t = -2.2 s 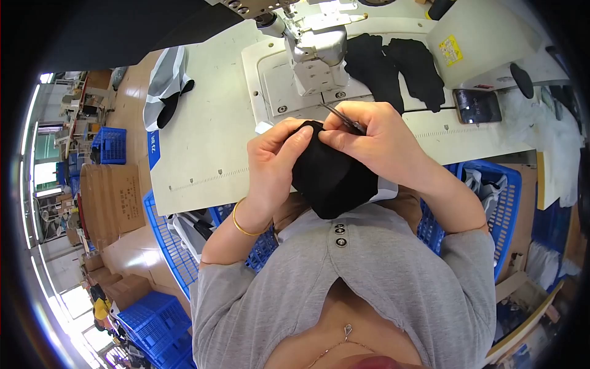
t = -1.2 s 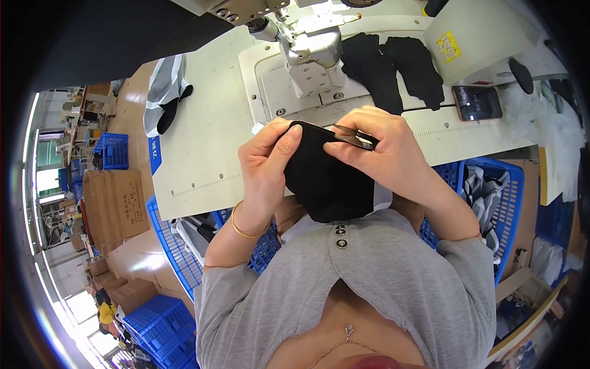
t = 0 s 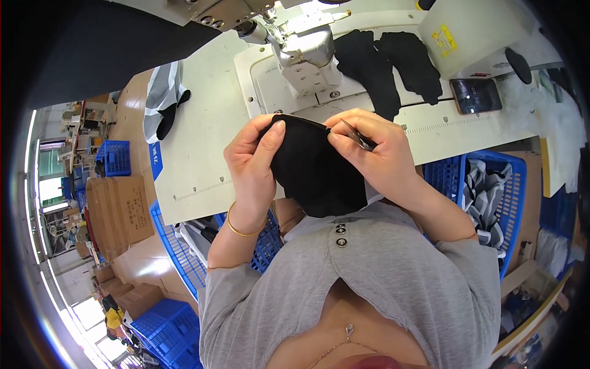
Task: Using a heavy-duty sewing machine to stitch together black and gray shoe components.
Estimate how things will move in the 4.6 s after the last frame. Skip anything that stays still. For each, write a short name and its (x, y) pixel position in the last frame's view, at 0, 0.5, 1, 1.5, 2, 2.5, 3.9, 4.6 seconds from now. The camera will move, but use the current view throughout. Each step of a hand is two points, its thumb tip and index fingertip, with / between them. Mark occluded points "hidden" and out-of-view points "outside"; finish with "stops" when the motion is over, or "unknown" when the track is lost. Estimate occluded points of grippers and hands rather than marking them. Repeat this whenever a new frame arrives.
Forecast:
gray and black shoe upper: (318, 171) (317, 171) (303, 158) (287, 129) (278, 126) (299, 141) (300, 127) (300, 122)
black thread snips: (359, 137) (353, 130) (344, 109) (328, 71) (329, 80) (328, 76) (336, 70) (335, 69)
left hand: (279, 125)/(285, 117) (278, 126)/(286, 120) (285, 89)/(289, 85) (273, 47)/(273, 43) (271, 48)/(273, 38) (288, 109)/(294, 79) (280, 88)/(281, 67) (275, 83)/(278, 64)
right hand: (334, 139)/(339, 134) (331, 138)/(339, 138) (316, 116)/(323, 126) (306, 75)/(317, 91) (302, 78)/(310, 96) (304, 75)/(303, 88) (308, 83)/(299, 74) (305, 79)/(301, 73)

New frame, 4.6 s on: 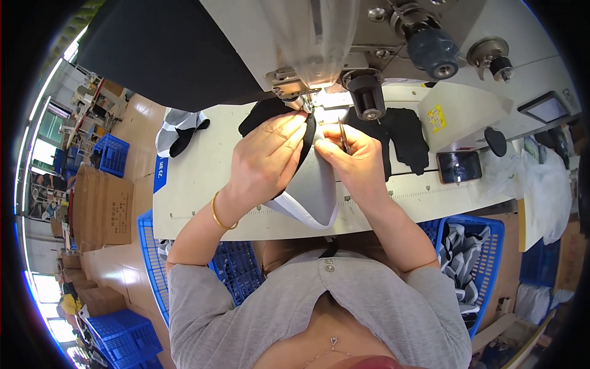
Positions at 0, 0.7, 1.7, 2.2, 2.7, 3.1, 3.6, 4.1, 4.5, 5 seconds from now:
gray and black shoe upper: (309, 177) (290, 166) (263, 201) (282, 218) (292, 196) (292, 178) (292, 214) (299, 211) (302, 211) (304, 227)
black thread snips: (344, 138) (348, 137) (304, 201) (313, 202) (339, 183) (347, 181) (345, 188) (389, 146) (380, 183) (347, 183)
black fabric piece: (408, 138) (408, 138) (408, 138) (408, 138) (408, 138) (408, 138) (408, 138) (405, 128) (354, 206) (322, 209)
left hand: (296, 141)/(302, 127) (252, 129)/(255, 117) (258, 169)/(270, 163) (283, 182)/(292, 179) (271, 196)/(278, 193) (285, 194)/(290, 187) (289, 177)/(289, 180) (296, 177)/(293, 177) (296, 175)/(292, 176) (300, 180)/(299, 188)
right hand: (320, 142)/(317, 136) (322, 141)/(320, 134) (291, 203)/(283, 161) (305, 200)/(307, 174) (324, 180)/(327, 183) (328, 179)/(330, 183) (327, 186)/(328, 196) (384, 150)/(385, 139) (348, 194)/(347, 186) (323, 190)/(330, 188)

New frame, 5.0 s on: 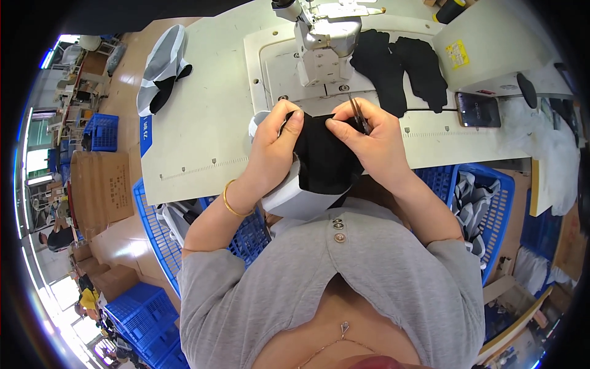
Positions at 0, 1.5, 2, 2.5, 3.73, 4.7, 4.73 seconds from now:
gray and black shoe upper: (309, 171) (310, 172) (309, 172) (300, 158) (255, 117) (259, 72) (259, 72)
black thread snips: (360, 116) (377, 109) (375, 108) (370, 105) (349, 103) (361, 71) (361, 71)
black fabric piece: (332, 148) (333, 149) (332, 149) (319, 144) hidden hidden hidden
left hand: (302, 114)/(301, 124) (312, 127)/(310, 126) (309, 130)/(307, 127) (295, 124)/(296, 120) (278, 66)/(275, 60) outside outside
right hand: (331, 125)/(339, 122) (345, 124)/(348, 120) (343, 115)/(351, 121) (340, 112)/(346, 112) (318, 103)/(322, 106) (328, 67)/(327, 72) (328, 67)/(326, 72)

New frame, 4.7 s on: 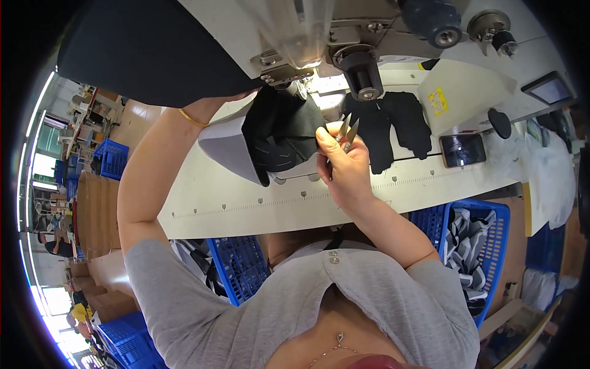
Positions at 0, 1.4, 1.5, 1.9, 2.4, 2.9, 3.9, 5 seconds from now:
gray and black shoe upper: (265, 137) (241, 113) (241, 112) (243, 110) (243, 109) (244, 109) (253, 99) (261, 111)
black thread snips: (348, 134) (334, 142) (335, 145) (334, 147) (331, 146) (330, 148) (324, 135) (296, 143)
left hand: (285, 56)/(281, 53) (291, 142)/(301, 114) (292, 141)/(304, 113) (300, 146)/(309, 121) (300, 147)/(308, 127) (296, 152)/(307, 132) (289, 135)/(301, 112) (238, 85)/(235, 82)
right hand: (320, 132)/(319, 136) (307, 141)/(302, 140) (306, 144)/(302, 142) (309, 142)/(305, 139) (310, 144)/(305, 144) (307, 147)/(302, 144) (301, 139)/(292, 116) (285, 146)/(281, 118)

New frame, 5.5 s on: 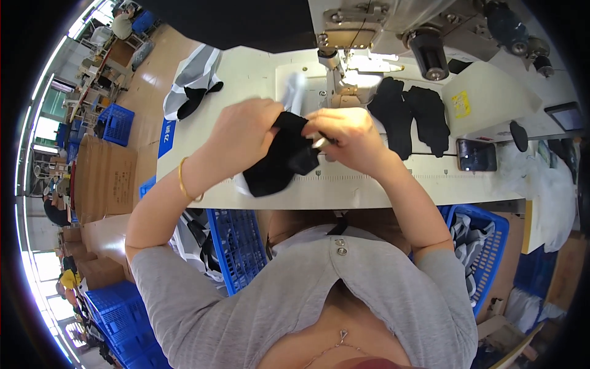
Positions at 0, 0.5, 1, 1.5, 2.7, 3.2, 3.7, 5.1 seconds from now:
gray and black shoe upper: (278, 157) (323, 177) (319, 173) (311, 189) (321, 186) (327, 187) (330, 188) (313, 158)
black thread snips: (322, 141) (332, 132) (385, 118) (346, 156) (342, 188) (354, 167) (351, 171) (383, 114)
left hand: (274, 129)/(273, 114) (302, 139)/(307, 114) (300, 150)/(295, 147) (308, 159)/(306, 152) (311, 145)/(311, 151) (311, 163)/(316, 154) (317, 160)/(312, 155) (326, 76)/(328, 72)
right hand: (321, 140)/(310, 129) (312, 149)/(318, 141) (343, 132)/(346, 109) (322, 167)/(329, 170) (336, 177)/(321, 167) (330, 170)/(334, 163) (336, 174)/(337, 162) (352, 112)/(350, 117)

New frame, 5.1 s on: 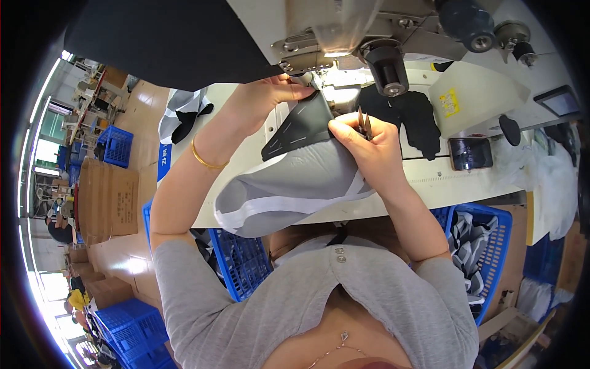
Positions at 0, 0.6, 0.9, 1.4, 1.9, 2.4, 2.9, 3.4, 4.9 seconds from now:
gray and black shoe upper: (300, 175) (295, 169) (290, 165) (269, 162) (267, 148) (267, 142) (263, 128) (280, 128) (294, 210)
black thread snips: (364, 125) (363, 122) (356, 125) (358, 131) (354, 117) (368, 128) (364, 116) (361, 134) (354, 160)
left hand: (306, 93)/(308, 88) (305, 87)/(304, 89) (282, 106)/(276, 86) (322, 158)/(325, 127) (317, 143)/(321, 118) (323, 145)/(323, 122) (318, 134)/(321, 111) (283, 160)/(279, 152) (325, 178)/(327, 179)
right hand: (333, 127)/(333, 131) (334, 123)/(332, 129) (328, 125)/(329, 129) (331, 129)/(325, 127) (330, 114)/(323, 121) (342, 125)/(334, 126) (339, 115)/(332, 117) (336, 132)/(335, 135) (339, 181)/(336, 168)

